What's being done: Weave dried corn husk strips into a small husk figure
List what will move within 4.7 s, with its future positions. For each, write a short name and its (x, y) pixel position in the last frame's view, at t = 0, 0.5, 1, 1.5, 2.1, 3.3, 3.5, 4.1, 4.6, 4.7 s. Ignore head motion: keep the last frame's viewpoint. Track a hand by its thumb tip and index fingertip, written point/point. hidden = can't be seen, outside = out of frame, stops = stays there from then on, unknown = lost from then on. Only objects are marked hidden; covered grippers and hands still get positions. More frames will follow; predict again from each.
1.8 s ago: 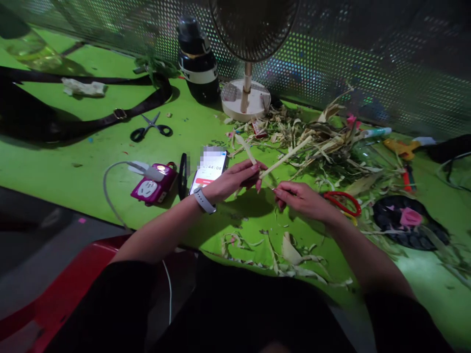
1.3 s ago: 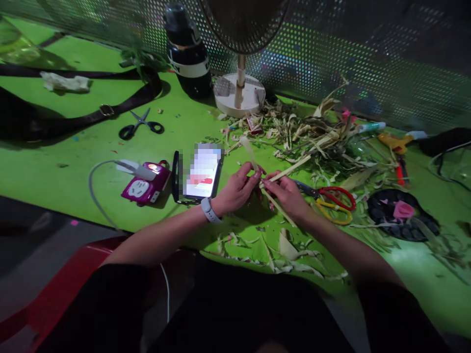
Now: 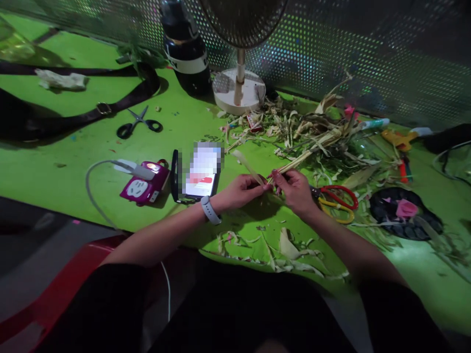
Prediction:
knotted pale corn husk strips: (268, 183) (268, 183) (264, 183) (263, 184) (266, 186) (268, 184) (269, 191) (259, 169) (256, 164) (255, 160)
left hand: (273, 188)/(270, 194) (268, 177)/(272, 185) (265, 174)/(267, 173) (261, 171)/(263, 167) (267, 181)/(268, 163) (273, 189)/(269, 191) (274, 196)/(271, 199) (259, 170)/(263, 170) (256, 163)/(257, 164) (255, 162)/(255, 160)
right hand: (271, 173)/(271, 179) (277, 167)/(276, 174) (265, 179)/(266, 180) (258, 187)/(262, 184) (261, 191)/(267, 186) (277, 171)/(275, 184) (275, 170)/(283, 193) (276, 176)/(274, 170) (276, 176)/(271, 170) (274, 173)/(267, 172)

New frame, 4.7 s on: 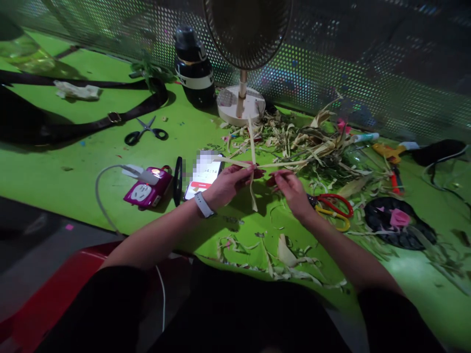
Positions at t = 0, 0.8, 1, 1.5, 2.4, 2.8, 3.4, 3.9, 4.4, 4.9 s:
knotted pale corn husk strips: (255, 168) (254, 173) (256, 183) (264, 186) (268, 185) (270, 189) (267, 184) (257, 175) (254, 174) (267, 186)
left hand: (256, 170)/(255, 168) (257, 172)/(256, 173) (262, 183)/(260, 183) (262, 194)/(266, 188) (259, 198)/(265, 190) (265, 190)/(251, 160) (268, 188)/(268, 182) (260, 178)/(254, 174) (257, 176)/(254, 170) (264, 190)/(266, 188)
right hand: (273, 180)/(267, 180) (266, 203)/(255, 197) (263, 208)/(254, 207) (271, 184)/(269, 184) (270, 188)/(271, 186) (278, 184)/(281, 183) (279, 177)/(284, 182) (265, 186)/(274, 168) (263, 196)/(259, 195) (274, 182)/(274, 181)

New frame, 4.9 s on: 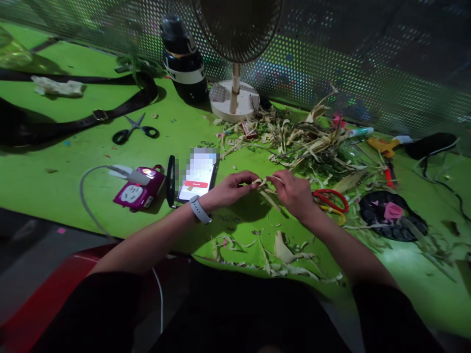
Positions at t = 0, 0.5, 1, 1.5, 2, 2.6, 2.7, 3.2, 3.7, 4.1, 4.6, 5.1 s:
knotted pale corn husk strips: (263, 183) (255, 173) (260, 187) (259, 182) (259, 185) (260, 185) (259, 183) (258, 189) (266, 197) (272, 211) (261, 189) (258, 191)
left hand: (259, 187)/(262, 186) (256, 177)/(254, 175) (259, 183)/(256, 179) (260, 185)/(251, 178) (262, 188)/(254, 182) (262, 189)/(252, 175) (262, 187)/(249, 171) (261, 196)/(260, 177) (267, 198)/(268, 197) (271, 218)/(272, 221) (268, 192)/(265, 199) (268, 191)/(261, 201)
right hand: (269, 180)/(270, 179) (274, 175)/(276, 162) (267, 195)/(263, 191) (264, 187)/(264, 190) (264, 194)/(266, 199) (262, 188)/(266, 189) (262, 186)/(267, 185) (261, 187)/(261, 187) (265, 183)/(267, 187) (266, 177)/(270, 183) (267, 177)/(272, 188) (269, 174)/(277, 183)

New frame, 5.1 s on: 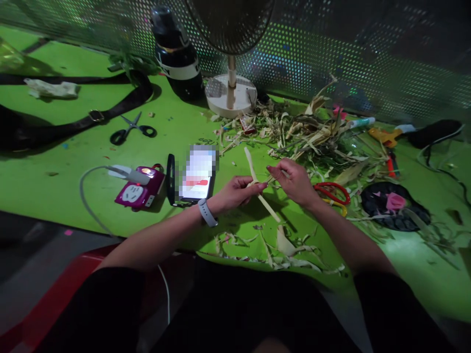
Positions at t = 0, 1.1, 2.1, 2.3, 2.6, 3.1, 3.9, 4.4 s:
knotted pale corn husk strips: (258, 186) (245, 163) (251, 174) (251, 176) (250, 173) (259, 190) (266, 217) (265, 192)
left hand: (268, 186)/(261, 197) (252, 166)/(258, 164) (260, 175)/(259, 178) (260, 176)/(258, 182) (257, 177)/(256, 181) (266, 192)/(268, 200) unknown
right hand: (268, 169)/(277, 178) (269, 180)/(272, 172) (268, 173)/(273, 193) (268, 177)/(273, 197) (267, 192)/(275, 199) (267, 177)/(274, 199) (258, 188)/(271, 203) (279, 167)/(276, 182)

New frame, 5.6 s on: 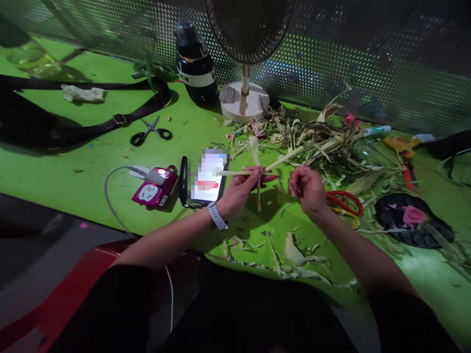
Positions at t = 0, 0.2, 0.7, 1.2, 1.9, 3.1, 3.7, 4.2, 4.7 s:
knotted pale corn husk strips: (260, 173) (262, 172) (263, 174) (267, 178) (270, 180) (270, 186) (267, 188) (277, 173) (269, 177)
left hand: (263, 173)/(268, 175) (262, 172)/(269, 169) (265, 172)/(266, 171) (271, 177)/(271, 184) (271, 177)/(271, 185) (274, 184)/(271, 195) (270, 180)/(263, 190) (254, 163)/(256, 165) (270, 180)/(269, 178)
right hand: (299, 166)/(291, 184) (266, 190)/(266, 199) (266, 193)/(270, 206) (280, 181)/(280, 202) (283, 182)/(284, 201) (289, 168)/(284, 194) (281, 198)/(282, 202) (285, 180)/(286, 188) (277, 182)/(277, 186)

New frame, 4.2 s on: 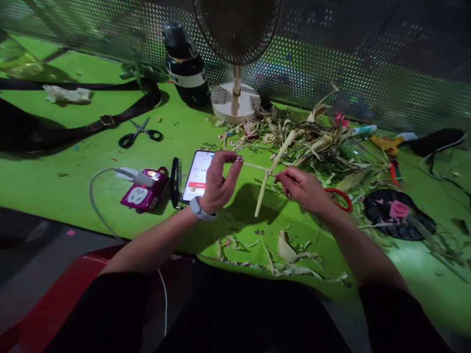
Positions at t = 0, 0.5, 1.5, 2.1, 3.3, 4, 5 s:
knotted pale corn husk strips: (268, 172) (261, 177) (259, 178) (253, 173) (254, 173) (266, 189) (265, 179)
left hand: (245, 163)/(247, 165) (262, 179)/(261, 177) (262, 183)/(267, 173) (257, 175)/(255, 165) (254, 172)/(251, 166) (268, 189)/(267, 184) (265, 184)/(266, 175)
right hand: (276, 179)/(278, 187) (268, 181)/(269, 185) (267, 182)/(268, 185) (262, 188)/(261, 189) (272, 186)/(272, 187) (278, 178)/(276, 179) (273, 178)/(277, 171)

